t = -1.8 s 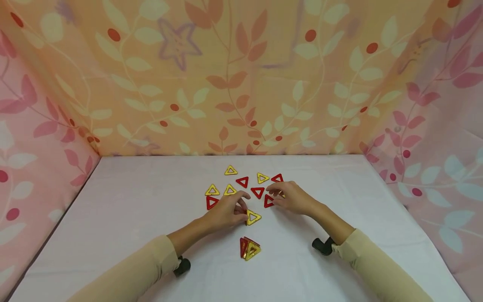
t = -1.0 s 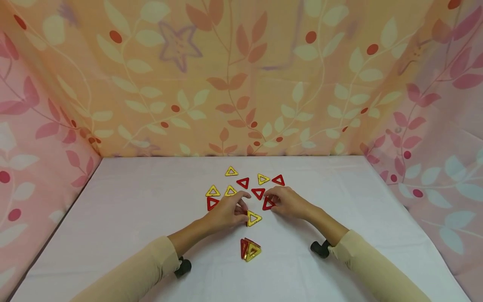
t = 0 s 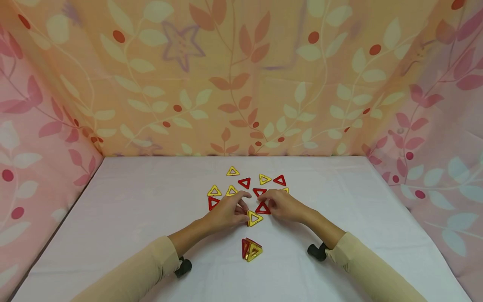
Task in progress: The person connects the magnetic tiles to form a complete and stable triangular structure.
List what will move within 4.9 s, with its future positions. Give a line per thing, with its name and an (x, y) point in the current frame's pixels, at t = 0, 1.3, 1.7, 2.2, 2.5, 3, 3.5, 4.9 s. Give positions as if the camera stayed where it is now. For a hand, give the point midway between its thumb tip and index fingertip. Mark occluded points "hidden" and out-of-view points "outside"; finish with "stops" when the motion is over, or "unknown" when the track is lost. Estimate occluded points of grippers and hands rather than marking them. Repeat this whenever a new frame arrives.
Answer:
red triangular magnetic tile: (263, 208) (258, 210) (258, 210) (256, 213) (254, 214) (253, 215) (252, 215) (250, 218)
right hand: (263, 205) (257, 211) (257, 208) (256, 211) (257, 217) (254, 218) (253, 219) (279, 190)

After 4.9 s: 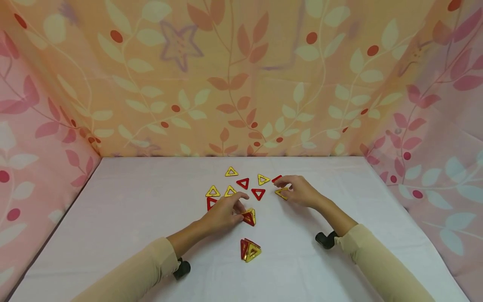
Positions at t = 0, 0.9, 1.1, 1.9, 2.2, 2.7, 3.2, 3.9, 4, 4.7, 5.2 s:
yellow triangular magnetic tile: (281, 194) (283, 194) (282, 196) (276, 204) (273, 209) (267, 212) (262, 214) (259, 215) stops
right hand: (278, 190) (283, 192) (283, 193) (277, 203) (272, 208) (265, 211) (262, 213) (258, 215) stops

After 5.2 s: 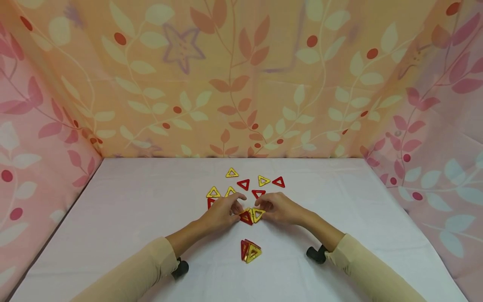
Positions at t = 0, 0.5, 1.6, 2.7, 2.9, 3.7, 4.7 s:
right hand: (257, 213) (254, 212) (250, 212) (250, 216) (250, 217) (249, 218) (250, 222)

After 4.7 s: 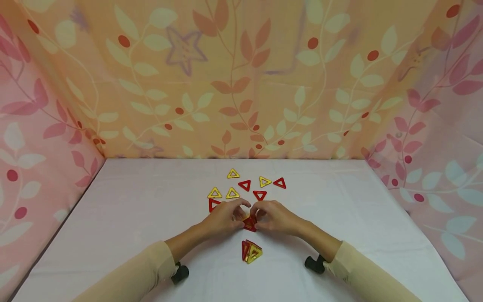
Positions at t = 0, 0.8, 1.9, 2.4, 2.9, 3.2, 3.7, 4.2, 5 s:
red triangular magnetic tile: (214, 205) (214, 205) (214, 205) (216, 205) (216, 205) (217, 205) (224, 207) (234, 206) (241, 206)
red triangular magnetic tile: (260, 195) (260, 195) (260, 195) (259, 195) (260, 198) (260, 199) (259, 203) (256, 205) (253, 205)
left hand: (247, 218) (247, 225) (212, 198) (215, 203) (218, 205) (219, 205) (224, 205) (234, 205) (240, 204)
right hand: (251, 223) (251, 229) (261, 197) (261, 194) (259, 197) (259, 199) (257, 203) (253, 204) (251, 204)

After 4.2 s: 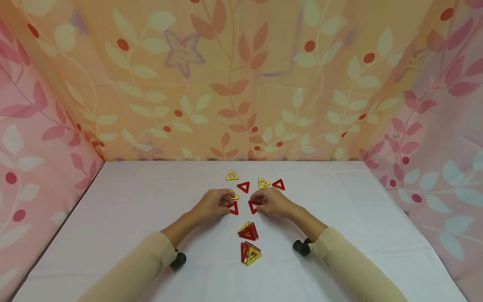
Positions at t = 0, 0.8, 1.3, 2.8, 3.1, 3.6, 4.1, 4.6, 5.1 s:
red triangular magnetic tile: (232, 207) (239, 207) (242, 207) stops
left hand: (232, 206) (239, 205) (240, 205) (244, 205) (244, 204) (243, 201) (239, 191) (227, 184) (230, 188)

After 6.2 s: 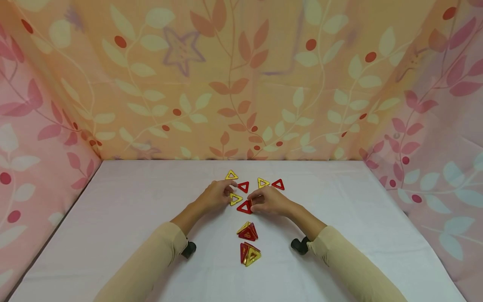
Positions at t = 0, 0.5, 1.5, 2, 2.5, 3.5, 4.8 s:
yellow triangular magnetic tile: (235, 200) (238, 202) (239, 202) (241, 203) (243, 203) hidden (247, 203)
left hand: (234, 194) (235, 194) (236, 192) (241, 196) (243, 199) (246, 201) (240, 198)

